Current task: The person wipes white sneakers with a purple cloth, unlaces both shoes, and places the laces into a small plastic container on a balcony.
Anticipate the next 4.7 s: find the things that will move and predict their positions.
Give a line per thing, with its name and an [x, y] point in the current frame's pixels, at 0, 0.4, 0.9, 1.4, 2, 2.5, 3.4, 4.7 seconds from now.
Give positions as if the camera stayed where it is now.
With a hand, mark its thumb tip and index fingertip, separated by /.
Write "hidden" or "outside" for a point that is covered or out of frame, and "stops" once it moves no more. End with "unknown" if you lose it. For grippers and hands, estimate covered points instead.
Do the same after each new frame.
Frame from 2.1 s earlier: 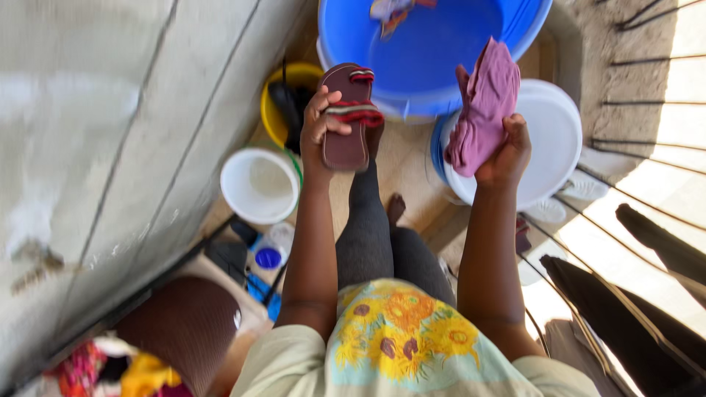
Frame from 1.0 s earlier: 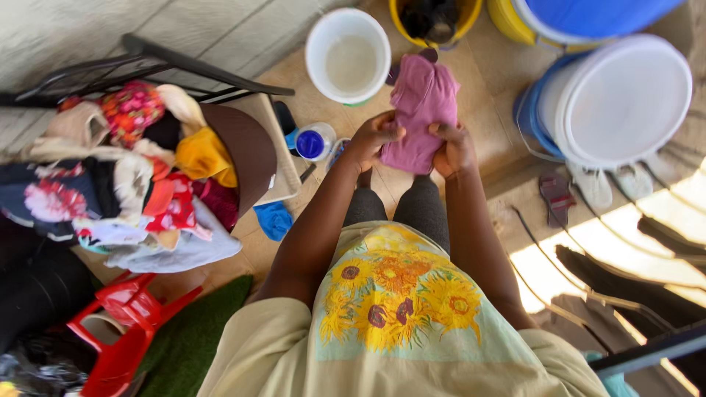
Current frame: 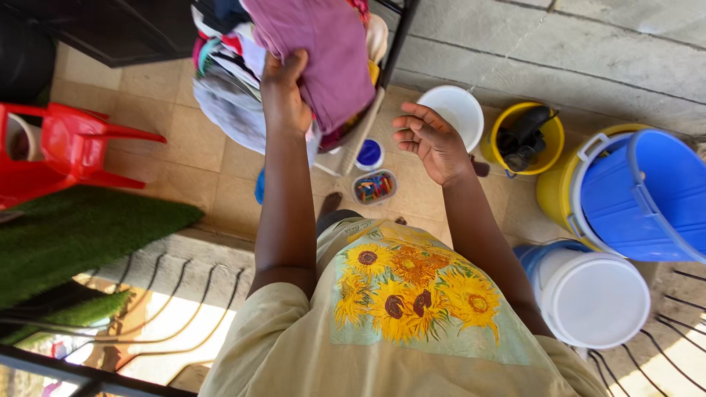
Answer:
purple cloth: [320, 53] outside outside stops
maroon sandal with striped strap: [585, 382] [585, 382] [585, 382] [585, 382] [585, 382] [558, 241] [514, 99] [466, 77]
white sneaker: [607, 394] [607, 394] [607, 394] [607, 394] [607, 394] [607, 394] [574, 241] [579, 210]
white sneaker: outside outside outside hidden hidden hidden hidden [605, 235]
left hand: [303, 53]/[295, 31] outside outside [553, 131]/[563, 116] [537, 191]/[540, 190] [513, 206]/[514, 203] [479, 115]/[477, 99] [573, 155]/[557, 157]
right hand: [418, 125]/[407, 108] [385, 77]/[380, 66] [452, 104]/[453, 93] [542, 212]/[541, 205] [519, 227]/[522, 233] [513, 221]/[517, 232] [558, 230]/[566, 235] [573, 225]/[577, 227]

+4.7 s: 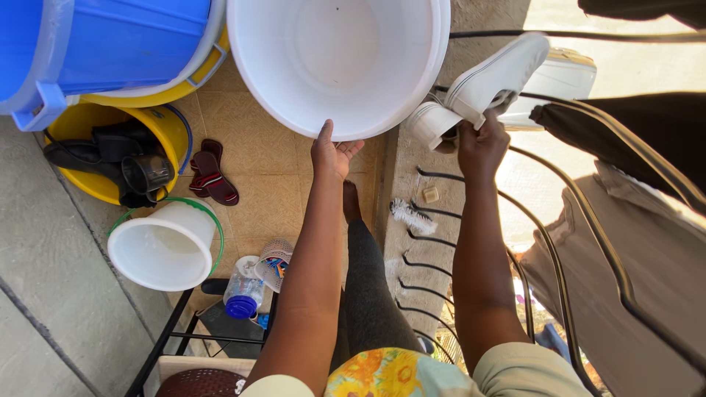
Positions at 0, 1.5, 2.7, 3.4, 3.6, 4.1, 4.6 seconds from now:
white sneaker: [437, 125] outside outside outside outside outside outside
white sneaker: [496, 77] outside outside outside stops
left hand: [328, 120]/[334, 121] outside outside outside outside outside outside
right hand: [466, 121]/[470, 112] outside outside outside outside outside outside

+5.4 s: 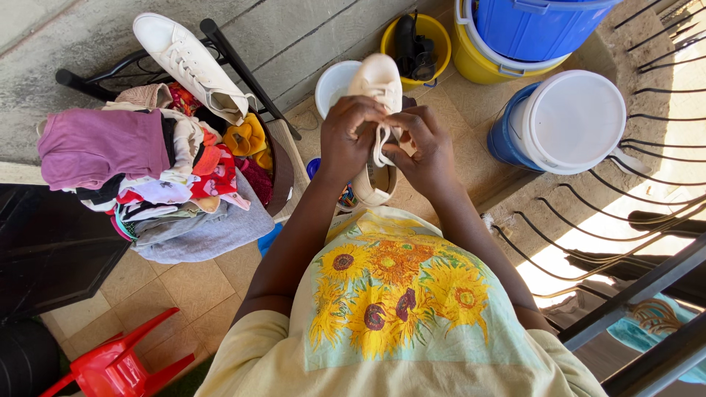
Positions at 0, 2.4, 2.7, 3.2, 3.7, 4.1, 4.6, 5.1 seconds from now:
white sneaker: [376, 124] [290, 64] [297, 72] [315, 150] [319, 167] [389, 181] [360, 165] [272, 140]
left hand: [380, 118]/[381, 117] [290, 73]/[289, 62] [298, 76]/[299, 69] [323, 152]/[316, 146] [341, 171]/[332, 170] [404, 178]/[394, 176] [402, 188]/[398, 182] [291, 168]/[284, 164]
right hand: [383, 148]/[392, 126] outside [318, 87]/[308, 67] [335, 141]/[324, 135] [376, 143]/[367, 144] [436, 182]/[431, 174] [413, 179]/[413, 172] [304, 174]/[302, 157]

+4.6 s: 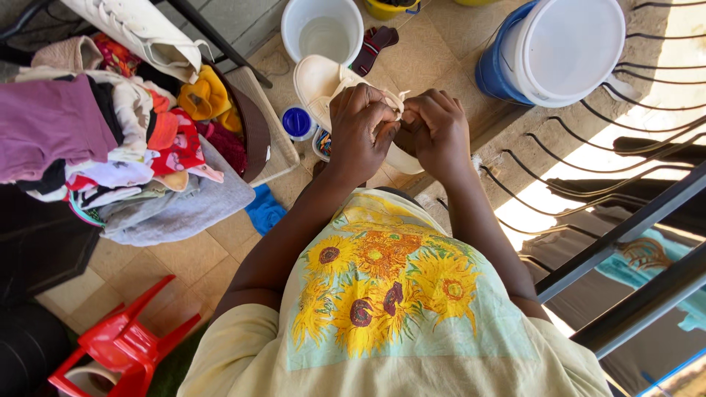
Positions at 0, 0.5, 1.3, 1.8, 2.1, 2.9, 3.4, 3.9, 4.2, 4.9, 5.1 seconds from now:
white sneaker: [347, 105] [242, 87] [199, 107] [195, 100] [206, 105] [213, 107] [210, 101] [209, 103] [211, 105] [205, 99] [207, 100]
left hand: [398, 127]/[393, 120] [269, 119]/[259, 115] [225, 130]/[217, 129] [229, 126]/[222, 123] [230, 127]/[223, 125] [223, 116]/[225, 118] [219, 103]/[211, 110] [224, 115]/[215, 117] [178, 100]/[177, 99] [221, 111]/[216, 108] [220, 110]/[214, 109]
right hand: [409, 114]/[408, 106] [286, 125]/[280, 105] [244, 124]/[233, 110] [236, 126]/[224, 119] [246, 121]/[241, 117] [235, 87]/[225, 84] [233, 119]/[234, 113] [229, 116]/[230, 116] [236, 116]/[238, 117] [230, 110]/[230, 110] [229, 110]/[229, 109]

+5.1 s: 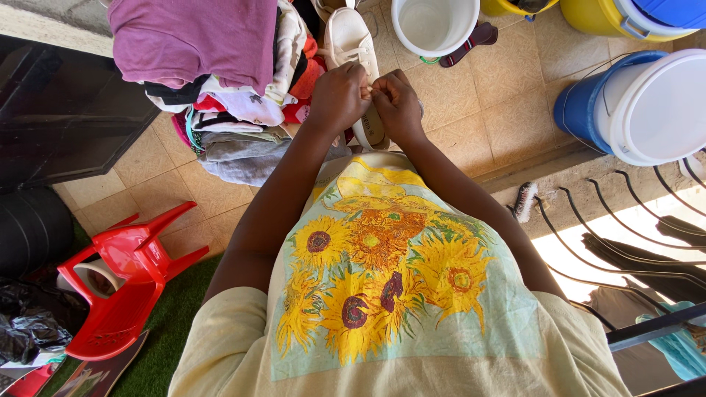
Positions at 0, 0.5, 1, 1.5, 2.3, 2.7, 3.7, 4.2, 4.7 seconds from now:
left hand: [363, 88]/[359, 85] [366, 92]/[361, 90] [362, 94]/[359, 93] [359, 89]/[357, 87] [349, 89]/[343, 90] [360, 89]/[356, 90] [359, 87]/[360, 84] [356, 89]/[352, 90] [359, 89]/[355, 86]

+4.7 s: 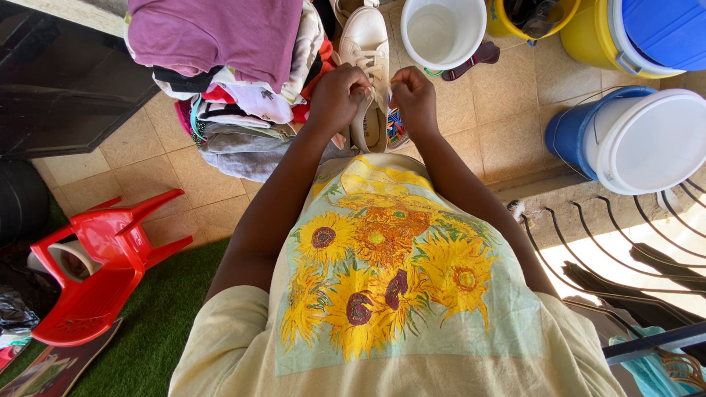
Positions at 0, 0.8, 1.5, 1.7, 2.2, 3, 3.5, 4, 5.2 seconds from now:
right hand: [393, 86]/[390, 85] [376, 98]/[382, 95] [377, 99]/[380, 97] [376, 97]/[378, 97] [381, 93]/[379, 96] [380, 94]/[378, 96] [385, 92]/[381, 95] [381, 96]/[379, 99] [385, 90]/[381, 94]

